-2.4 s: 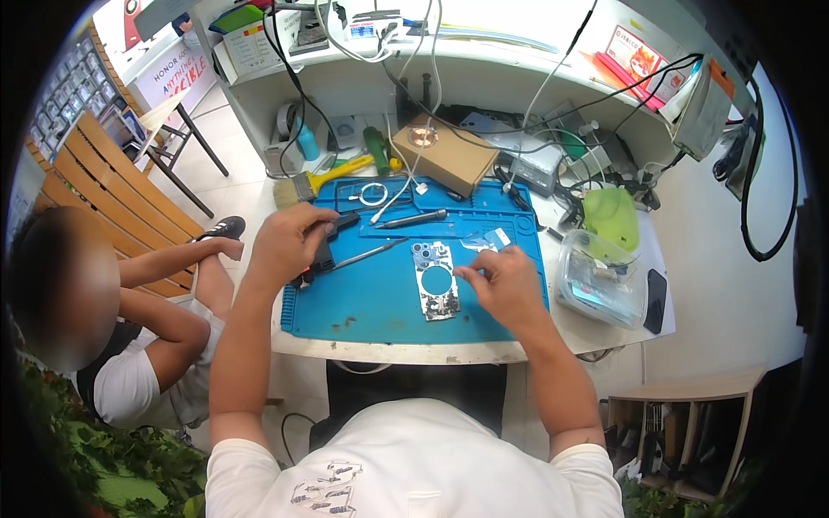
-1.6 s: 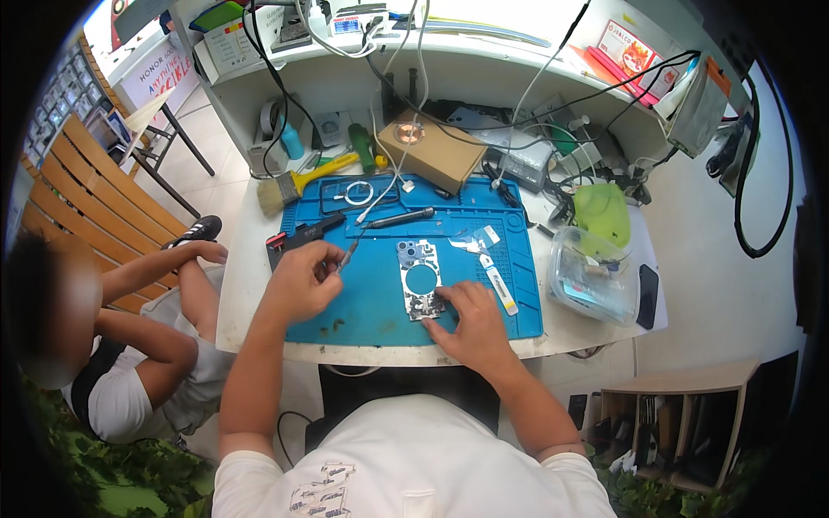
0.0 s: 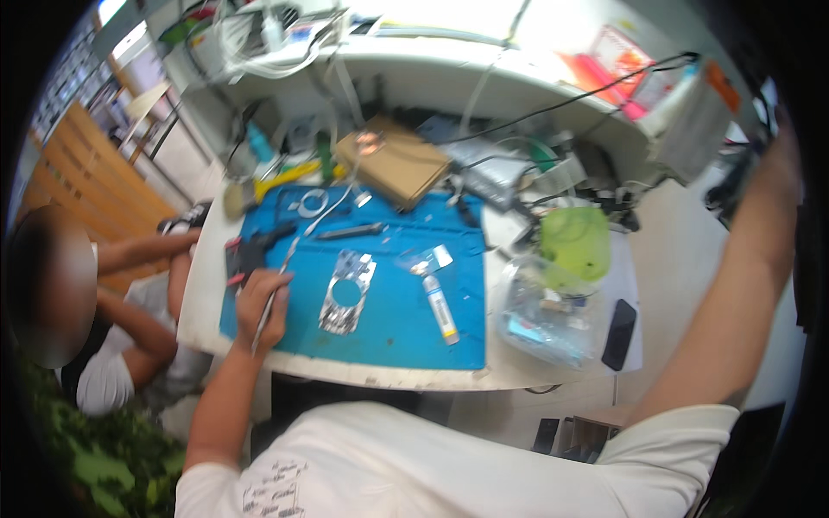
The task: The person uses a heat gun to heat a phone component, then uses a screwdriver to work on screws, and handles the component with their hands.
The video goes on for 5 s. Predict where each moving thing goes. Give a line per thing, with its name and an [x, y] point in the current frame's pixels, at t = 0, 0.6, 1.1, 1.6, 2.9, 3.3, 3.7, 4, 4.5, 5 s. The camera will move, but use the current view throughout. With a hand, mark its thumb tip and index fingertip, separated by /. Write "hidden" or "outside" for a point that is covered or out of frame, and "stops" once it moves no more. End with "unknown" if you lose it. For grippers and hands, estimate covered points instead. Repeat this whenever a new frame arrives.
thin metal blade tool: [271, 300] [275, 303] [294, 318] [304, 321] [308, 330] [300, 321] stops
black heat gun with hose: hidden hidden [573, 287] [372, 248] stops
left hand: [280, 288]/[283, 277] [289, 292]/[292, 278] [311, 306]/[311, 292] [319, 310]/[312, 303] [323, 318]/[319, 312] [318, 314]/[313, 306] [318, 312]/[311, 306] [315, 315]/[309, 310] [320, 317]/[317, 311] [314, 314]/[321, 303]

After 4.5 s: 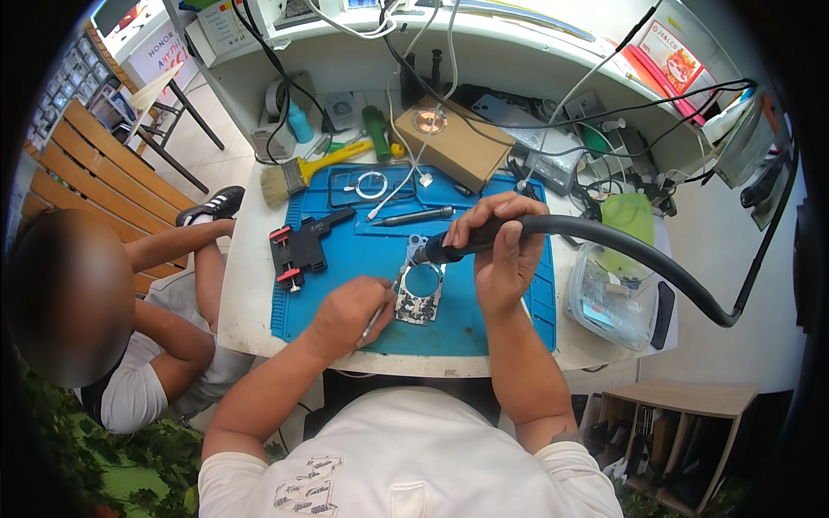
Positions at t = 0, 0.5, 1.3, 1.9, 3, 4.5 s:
thin metal blade tool: [377, 312] [373, 313] [385, 291] [389, 287] [392, 279] [391, 262]
left hand: [389, 304]/[389, 298] [383, 301]/[393, 290] [393, 293]/[393, 283] [394, 292]/[396, 282] [388, 285]/[388, 279] [384, 267]/[384, 260]

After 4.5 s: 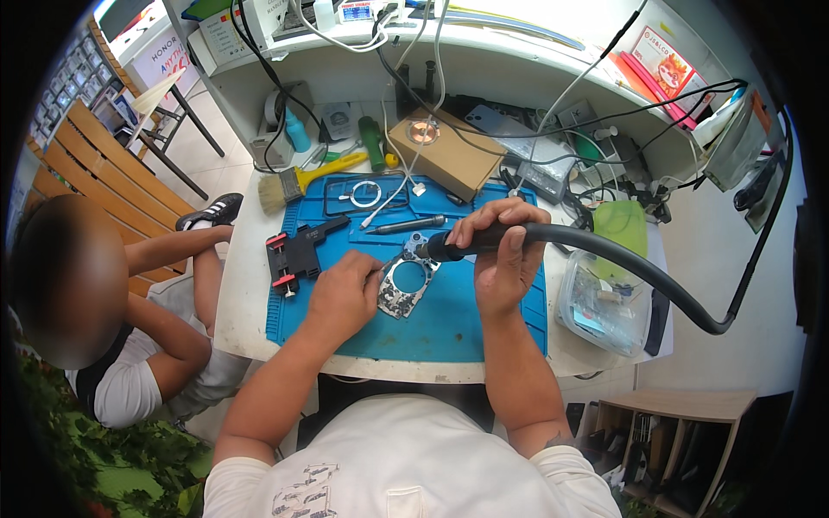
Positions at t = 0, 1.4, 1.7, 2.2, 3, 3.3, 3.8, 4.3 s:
thin metal blade tool: [383, 269] [391, 269] [395, 267] [396, 267] [401, 263] [404, 263] [402, 262] [383, 266]
left hand: [377, 274]/[377, 267] [385, 277]/[386, 271] [388, 275]/[387, 270] [390, 276]/[392, 268] [393, 276]/[395, 269] [395, 274]/[398, 267] [395, 270]/[396, 264] [391, 269]/[391, 263]

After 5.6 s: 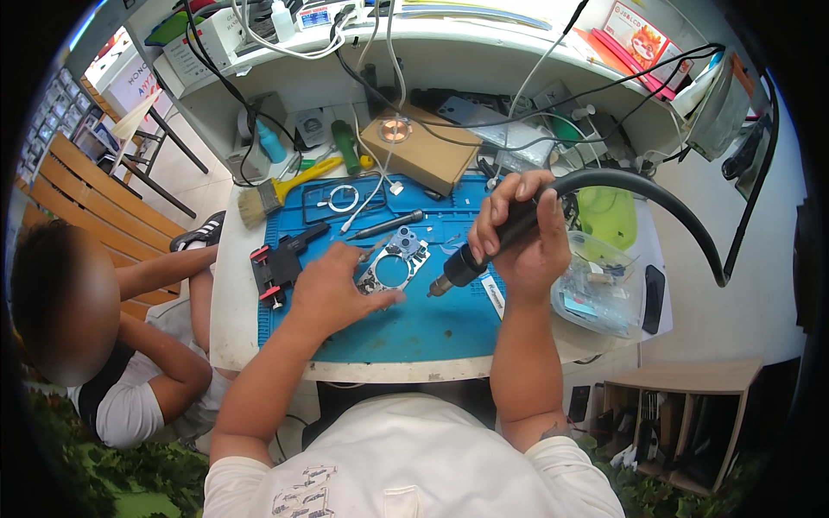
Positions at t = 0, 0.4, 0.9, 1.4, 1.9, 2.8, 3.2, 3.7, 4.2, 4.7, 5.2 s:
phone back plate with round cutout: [392, 269] [391, 280] [387, 275] [384, 271] [376, 265] stops
thin metal blade tool: [367, 254] [372, 265] [372, 272] [392, 280] [389, 282] [395, 280] [392, 281] [386, 284] stops
black heat gun with hose: [492, 241] [501, 247] [492, 253] [493, 251] [480, 243] [468, 233] [467, 233] [469, 233] [461, 234] stops
left hand: [390, 290]/[365, 265] [373, 307]/[362, 266] [369, 286]/[373, 265] [379, 296]/[394, 281] [375, 294]/[389, 279] [381, 296]/[393, 283] [385, 293]/[391, 283] [381, 290]/[384, 284] [380, 295]/[380, 288] stops
right hand: [559, 192]/[526, 192] [573, 198]/[535, 200] [556, 208]/[520, 205] [553, 203]/[518, 202] [529, 200]/[505, 197] [495, 201]/[481, 198] [493, 200]/[480, 197] [497, 200]/[481, 197] [487, 205]/[474, 200] unknown

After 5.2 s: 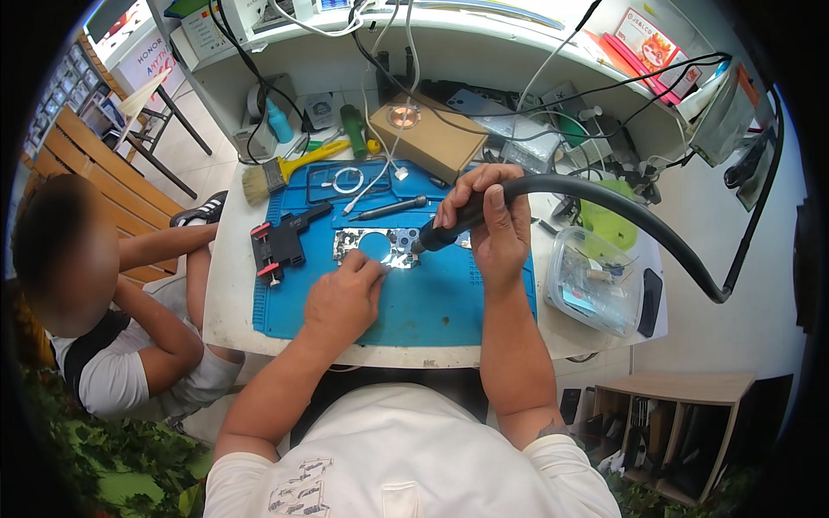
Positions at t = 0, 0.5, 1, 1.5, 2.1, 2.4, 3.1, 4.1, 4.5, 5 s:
thin metal blade tool: [385, 269] [385, 269] [387, 264] [389, 261] [389, 258] [382, 258] [373, 256] [382, 263] [383, 262] [360, 267]
left hand: [381, 279]/[382, 275] [381, 278]/[383, 273] [380, 273]/[384, 267] [382, 272]/[386, 264] [378, 270]/[381, 263] [369, 270]/[375, 260] [356, 272]/[369, 261] [368, 282]/[381, 266] [370, 282]/[384, 265] [364, 278]/[365, 256]
right hand: [496, 188]/[480, 185] [493, 189]/[478, 185] [496, 188]/[482, 184] [502, 185]/[487, 182] [508, 182]/[491, 180] [508, 184]/[493, 181] [510, 188]/[493, 183] [502, 189]/[483, 183] [501, 189]/[486, 184] [514, 187]/[495, 183]

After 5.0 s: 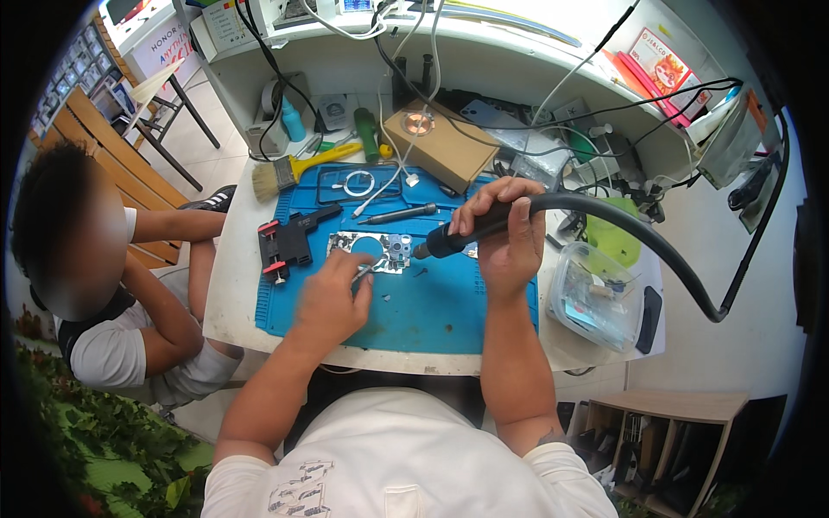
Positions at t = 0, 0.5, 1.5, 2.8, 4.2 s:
phone back plate with round cutout: [369, 251] [370, 250] [381, 277] stops
thin metal blade tool: [367, 271] [363, 264] [352, 257] [359, 304] [364, 304]
black heat gun with hose: [474, 227] [493, 229] [466, 289] [418, 281] [418, 287]
left hand: [371, 281]/[373, 260] [362, 276]/[364, 262] [344, 274]/[352, 262] [336, 306]/[358, 304] [345, 311]/[362, 305]
right hand: [526, 201]/[508, 195] [561, 204]/[533, 196] [537, 252]/[503, 247] [465, 245]/[443, 241] [454, 257]/[435, 251]

